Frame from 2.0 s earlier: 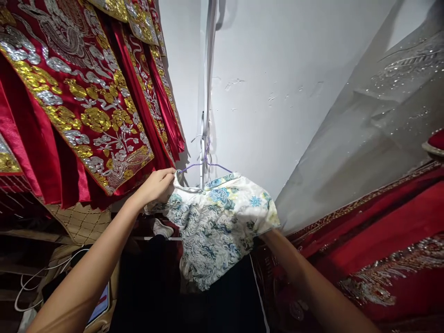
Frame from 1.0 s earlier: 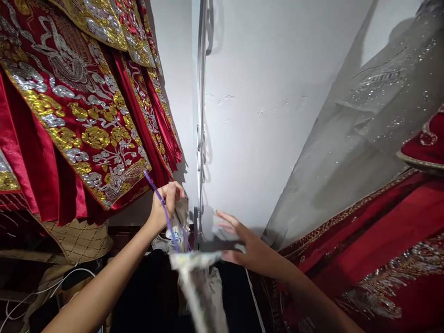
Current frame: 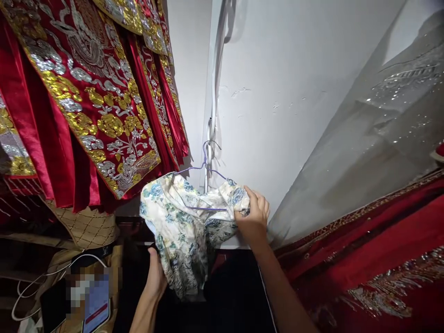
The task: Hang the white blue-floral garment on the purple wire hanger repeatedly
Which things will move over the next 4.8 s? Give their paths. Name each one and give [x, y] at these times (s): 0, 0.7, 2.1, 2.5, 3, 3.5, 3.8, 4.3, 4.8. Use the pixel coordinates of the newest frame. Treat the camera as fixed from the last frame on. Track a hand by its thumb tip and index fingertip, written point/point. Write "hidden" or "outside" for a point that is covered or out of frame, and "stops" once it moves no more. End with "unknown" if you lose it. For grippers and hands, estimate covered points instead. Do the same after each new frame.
white blue-floral garment: [191, 227] [187, 231] [200, 225] [199, 221] [206, 229] [214, 265] [204, 290] [190, 258] [189, 236]
right hand: [239, 208]/[245, 190] [207, 239]/[203, 253] [209, 190]/[206, 201] [207, 207]/[206, 219] [208, 253]/[210, 269] [223, 237]/[202, 240] [206, 269]/[202, 263] [218, 204]/[216, 203] [220, 218]/[223, 220]

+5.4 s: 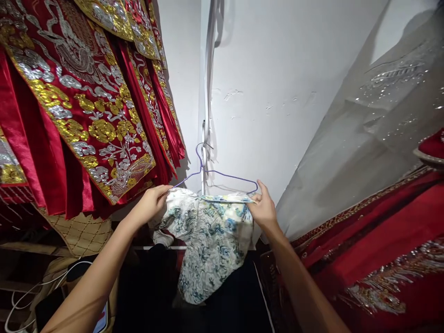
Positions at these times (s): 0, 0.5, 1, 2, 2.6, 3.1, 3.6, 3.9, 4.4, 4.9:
white blue-floral garment: [207, 237] [210, 231] [206, 230] [149, 283] [193, 225] [191, 228] [185, 235] [193, 225] [192, 225] [197, 231]
purple wire hanger: [207, 183] [207, 181] [201, 179] [163, 228] [201, 189] stops
left hand: [170, 195]/[175, 191] [167, 180]/[165, 178] [174, 188]/[175, 191] [199, 205]/[198, 191] [188, 242]/[178, 230] [194, 259]/[194, 246] [181, 252]/[178, 242] [192, 260]/[186, 247] [206, 260]/[204, 266] [207, 194]/[209, 197]
right hand: [246, 202]/[255, 182] [252, 190]/[248, 196] [247, 193]/[240, 190] [210, 232]/[204, 208] [225, 220]/[232, 198] [209, 243]/[210, 259] [213, 246]/[218, 260] [200, 259]/[203, 272] [224, 187]/[225, 195] [208, 201]/[207, 209]

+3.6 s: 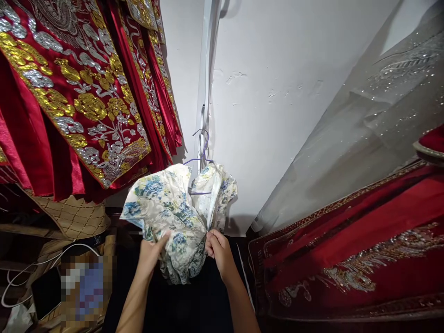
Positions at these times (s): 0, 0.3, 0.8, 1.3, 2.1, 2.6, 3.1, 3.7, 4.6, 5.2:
white blue-floral garment: [180, 220] [188, 212] [187, 211] [193, 216] [204, 238] [197, 262] [188, 237] [191, 232] [201, 220] [213, 214]
left hand: [176, 236]/[173, 227] [186, 244]/[181, 232] [200, 243]/[197, 249] [204, 181]/[206, 184] [170, 219]/[170, 219] [201, 247]/[208, 241] [168, 245]/[167, 248] [149, 212]/[155, 212] [168, 173]/[182, 168] [164, 169]/[164, 173]
right hand: [207, 231]/[211, 244] [194, 243]/[196, 254] [221, 175]/[222, 183] [205, 188]/[203, 196] [206, 276]/[208, 295] [207, 218]/[186, 226] [215, 194]/[210, 174] [226, 206]/[226, 206] [250, 206]/[258, 177] unknown

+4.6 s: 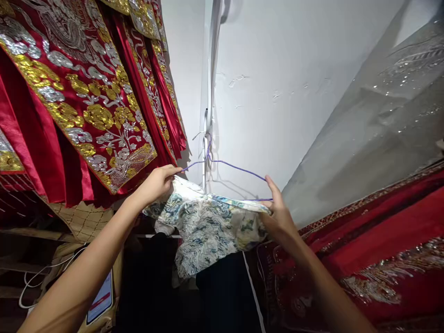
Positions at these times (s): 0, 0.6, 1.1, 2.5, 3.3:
white blue-floral garment: [207, 225] [219, 219] [213, 223] hidden [187, 229]
purple wire hanger: [214, 178] [212, 170] [208, 173] hidden [200, 178]
left hand: [173, 178]/[186, 172] [168, 174]/[169, 177] [168, 181]/[167, 179] unknown

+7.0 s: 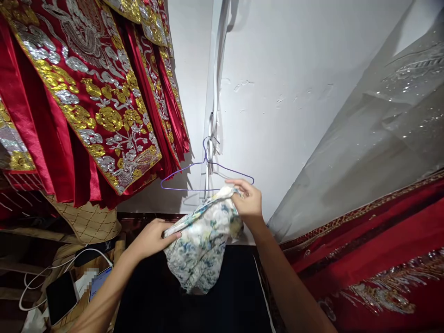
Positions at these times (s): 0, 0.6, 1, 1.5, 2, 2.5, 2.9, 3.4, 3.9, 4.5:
white blue-floral garment: [203, 240] [190, 229] [200, 239] [221, 220] [214, 221] [179, 275] [172, 242] [205, 219] [191, 221] [193, 223]
purple wire hanger: [207, 175] [210, 182] [220, 183] [214, 172] [211, 176] [163, 215] [210, 202] [214, 180] [208, 178] [208, 178]
left hand: [182, 236]/[173, 242] [156, 204]/[158, 205] [172, 182]/[179, 176] [173, 176]/[174, 173] [174, 179]/[176, 180] [177, 176]/[189, 189] [191, 198]/[195, 196] [187, 237]/[185, 230] [187, 253]/[190, 247] [184, 244]/[172, 235]
right hand: [229, 195]/[223, 185] [225, 210]/[221, 209] [235, 216]/[229, 201] [264, 186]/[263, 194] [289, 173]/[260, 174] [214, 238]/[215, 197] [236, 221]/[238, 198] [235, 212]/[239, 189] [209, 226]/[207, 237] [215, 238]/[217, 249]

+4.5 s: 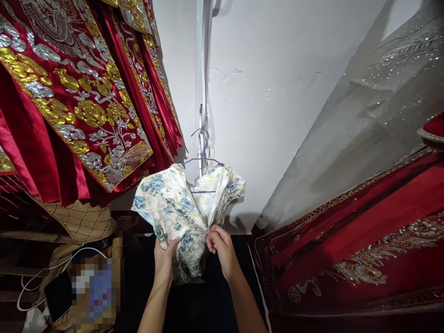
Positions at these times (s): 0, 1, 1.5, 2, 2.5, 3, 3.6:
white blue-floral garment: [187, 217] [197, 208] [194, 211] [202, 209] [207, 238] [196, 261] [189, 230]
left hand: [179, 238]/[167, 230] [219, 253]/[219, 255] [202, 183]/[205, 185] [162, 215]/[161, 219] [171, 220]/[174, 221] [207, 227]/[211, 226] [170, 236]/[169, 242]
right hand: [209, 230]/[211, 240] [220, 176]/[214, 182] [208, 194]/[205, 202] [206, 230]/[203, 243] [215, 250]/[217, 263] [211, 234]/[193, 239] [205, 181]/[204, 179]

